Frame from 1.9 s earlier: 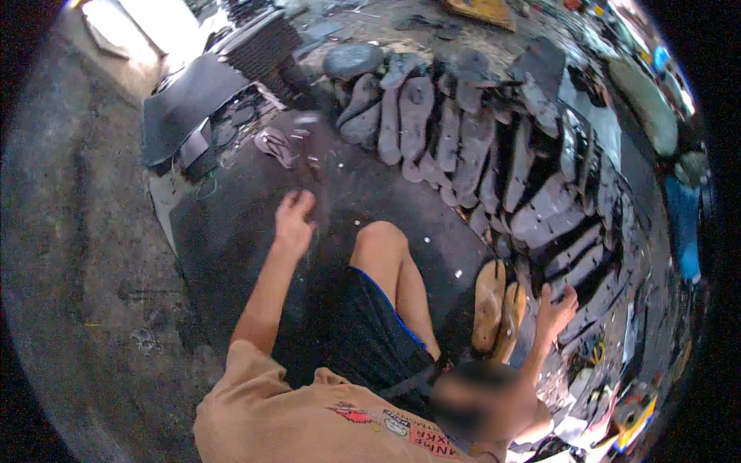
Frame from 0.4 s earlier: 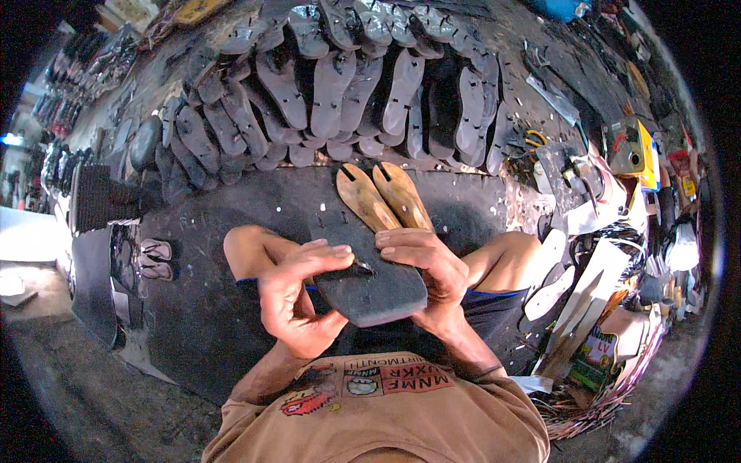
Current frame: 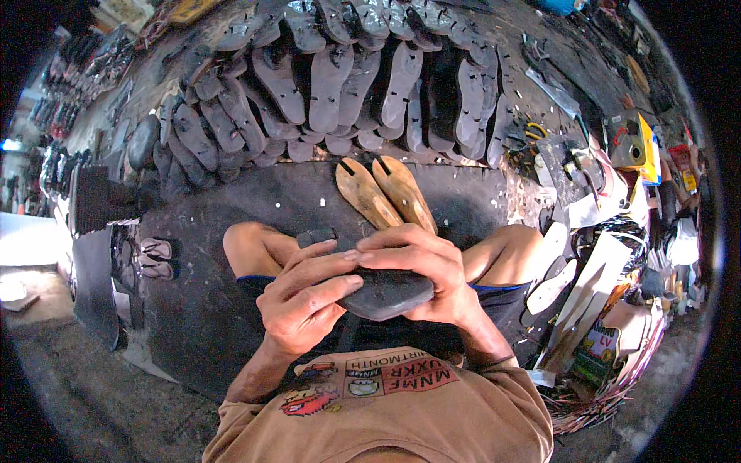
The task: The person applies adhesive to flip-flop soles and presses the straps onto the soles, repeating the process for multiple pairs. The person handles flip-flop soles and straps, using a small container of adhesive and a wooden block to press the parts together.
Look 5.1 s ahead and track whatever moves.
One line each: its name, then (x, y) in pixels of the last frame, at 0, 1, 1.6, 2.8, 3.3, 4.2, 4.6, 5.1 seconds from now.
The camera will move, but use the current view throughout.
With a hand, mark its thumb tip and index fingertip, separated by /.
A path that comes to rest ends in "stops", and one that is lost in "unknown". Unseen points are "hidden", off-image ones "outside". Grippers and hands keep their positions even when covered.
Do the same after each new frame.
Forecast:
wooden shoe last with dark smudge: (367, 194) (367, 194) (373, 208) (323, 224) (330, 280) (400, 237) (347, 245) (338, 265)
mauve flip-flop with dark strap: (370, 281) (362, 258) (245, 217) (301, 219) (334, 250) (370, 229) (322, 224) (262, 191)
left hand: (347, 291)/(358, 278) (356, 279)/(359, 273) (223, 179)/(229, 149) (280, 218)/(290, 196) (290, 270)/(336, 264) (347, 261)/(352, 251) (351, 263)/(370, 250) (245, 223)/(249, 217)
right hand: (383, 301)/(363, 258) (386, 273)/(378, 241) (379, 226)/(389, 190) (341, 281)/(340, 235) (369, 277)/(354, 288) (394, 310)/(375, 260) (349, 330)/(376, 232) (340, 303)/(358, 236)

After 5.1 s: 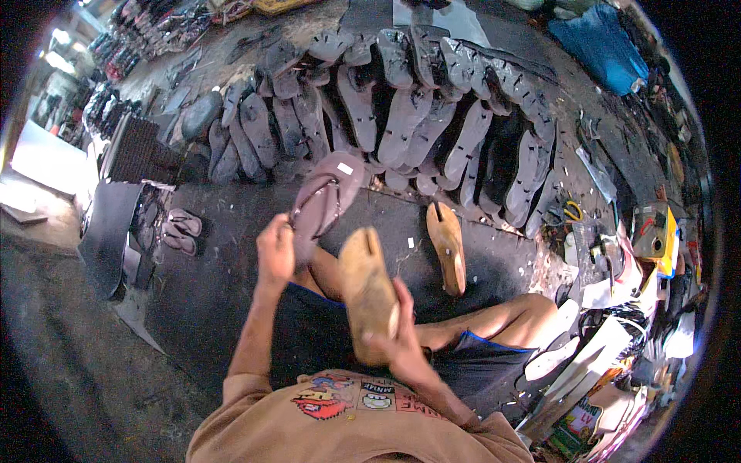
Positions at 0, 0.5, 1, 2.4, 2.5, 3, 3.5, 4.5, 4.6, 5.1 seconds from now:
wooden shoe last with dark smudge: (369, 294) (417, 226) stops
wooden shoe last with white dot: (447, 248) (447, 248) (447, 248) (447, 248) (449, 239) (406, 280) (375, 274) (370, 294) (371, 291) (386, 279)
mauve flip-flop with dark strap: (323, 206) (350, 271) (167, 272) (182, 264) stops
mauve flip-flop with dark strap: hidden hidden (447, 140) (361, 242) (362, 227) (316, 200) (346, 226) (386, 269) (388, 264) (393, 248)
left hand: (292, 229)/(296, 225) (335, 298)/(333, 275) (175, 276)/(173, 284) (354, 221)/(362, 185) (335, 197)/(356, 163) (292, 181)/(269, 151) (341, 186)/(323, 151) (335, 264)/(370, 266) (332, 263)/(370, 265) (370, 280)/(376, 255)
right hand: (367, 329)/(398, 272) (387, 269)/(394, 228) (457, 168)/(481, 158) (446, 265)/(480, 241) (439, 273)/(463, 246) (436, 304)/(420, 294) (387, 328)/(407, 291) (409, 291)/(388, 302) (410, 290)/(386, 307) (407, 291)/(401, 276)

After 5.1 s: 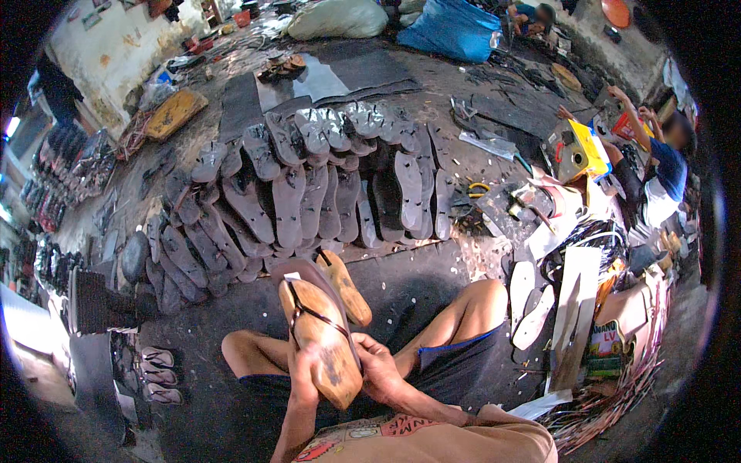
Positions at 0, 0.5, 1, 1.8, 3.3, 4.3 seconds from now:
wooden shoe last with white dot: (323, 341) (344, 333) (317, 314) (373, 282) stops
mauve flip-flop with dark strap: (317, 315) (311, 329) (300, 291) (374, 321) (163, 389) (163, 389)
mauve flip-flop with dark strap: hidden hidden hidden hidden (327, 337) (270, 302)
left hand: (310, 348)/(310, 326) (310, 357)/(320, 348) (296, 328)/(330, 312) (377, 388)/(391, 359) (332, 345)/(298, 330) (247, 290)/(243, 268)
right hand: (351, 343)/(343, 332) (367, 381)/(342, 346) (329, 369)/(347, 297) (360, 308)/(352, 239) (358, 341)/(342, 317) (345, 307)/(352, 275)

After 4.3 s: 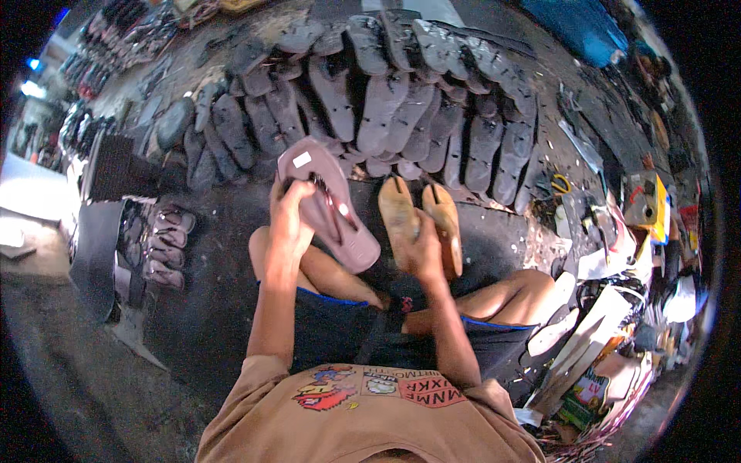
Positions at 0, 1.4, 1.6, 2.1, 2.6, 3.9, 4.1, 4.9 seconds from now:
wooden shoe last with dark smudge: (398, 220) (373, 246) (369, 234) (353, 264) (350, 286) (356, 232) (376, 273) (407, 222)
mauve flip-flop with dark strap: (329, 206) (353, 212) (354, 199) (371, 240) (370, 253) (356, 201) (306, 199) (171, 272)
left hand: (308, 185)/(308, 158) (357, 189)/(355, 161) (342, 184)/(359, 176) (324, 244)/(363, 238) (337, 295)/(340, 252) (331, 247)/(341, 230) (275, 222)/(272, 213) (175, 291)/(173, 287)
right hand: (400, 237)/(418, 207) (382, 291)/(405, 254) (384, 273)/(395, 240) (399, 265)/(379, 272) (382, 301)/(361, 281) (356, 292)/(399, 238) (369, 313)/(402, 259) (341, 136)/(358, 106)

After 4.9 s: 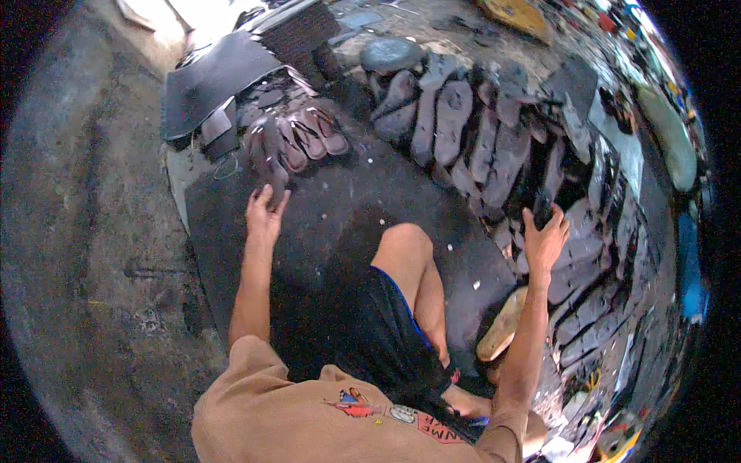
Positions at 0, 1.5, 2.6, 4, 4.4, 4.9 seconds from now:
wooden shoe last with white dot: (515, 339) (515, 339) (474, 330) (474, 310) (444, 339) (464, 324)
mauve flip-flop with dark strap: (273, 166) (253, 182) stops
mauve flip-flop with dark strap: (550, 183) (518, 397) (545, 319) (530, 329) (514, 368) (536, 342)
left hand: (268, 187)/(267, 181) (483, 384)/(506, 378) (534, 270)/(533, 232) (492, 321)/(494, 316) (478, 324)/(489, 349) (497, 339)/(496, 327)
right hand: (526, 214)/(555, 206) (485, 395)/(507, 380) (473, 394)/(509, 374) (440, 380)/(487, 359) (478, 381)/(458, 380) (468, 380)/(487, 357)

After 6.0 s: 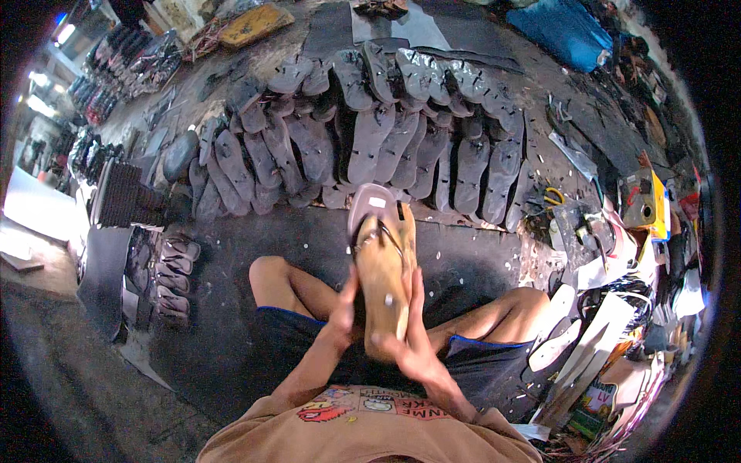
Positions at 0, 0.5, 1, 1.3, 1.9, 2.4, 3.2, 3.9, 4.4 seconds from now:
wooden shoe last with dark smudge: (406, 231) (406, 231) (406, 231) (406, 231) (406, 231) (406, 231) (406, 231) (354, 280) (361, 274)
wooden shoe last with white dot: (383, 284) (409, 262) (434, 240) stops
mauve flip-flop with dark strap: (372, 243) (386, 274) (295, 301) (244, 300) (161, 337) (175, 339) stops
mauve flip-flop with dark strap: hidden hidden hidden hidden (333, 166) (348, 286) (332, 266) (310, 235) (330, 243)
left hand: (349, 265)/(383, 262) (367, 337)/(409, 303) (312, 335)/(302, 313) (267, 330)/(254, 318) (183, 333)/(173, 337) (332, 299)/(336, 289) (329, 265)/(327, 227) (303, 219)/(294, 183) (328, 225)/(328, 192)
right hand: (376, 338)/(418, 272) (393, 275)/(408, 199) (318, 286)/(308, 260) (276, 276)/(263, 245) (361, 176)/(364, 161) (395, 285)/(394, 245) (391, 263)/(411, 238) (381, 331)/(388, 289) (372, 313)/(387, 275)

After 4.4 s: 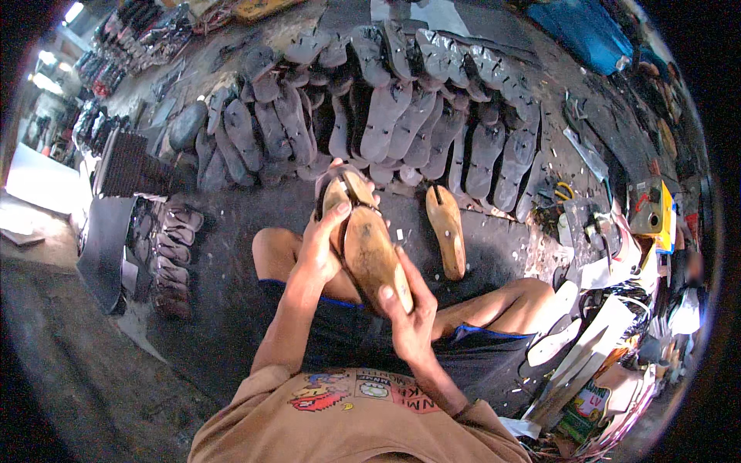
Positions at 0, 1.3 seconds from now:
wooden shoe last with dark smudge: (370, 249) (410, 257)
mauve flip-flop with dark strap: (342, 214) (406, 226)
left hand: (341, 194)/(342, 162) (383, 265)/(371, 254)
right hand: (380, 290)/(397, 252) (370, 329)/(416, 266)

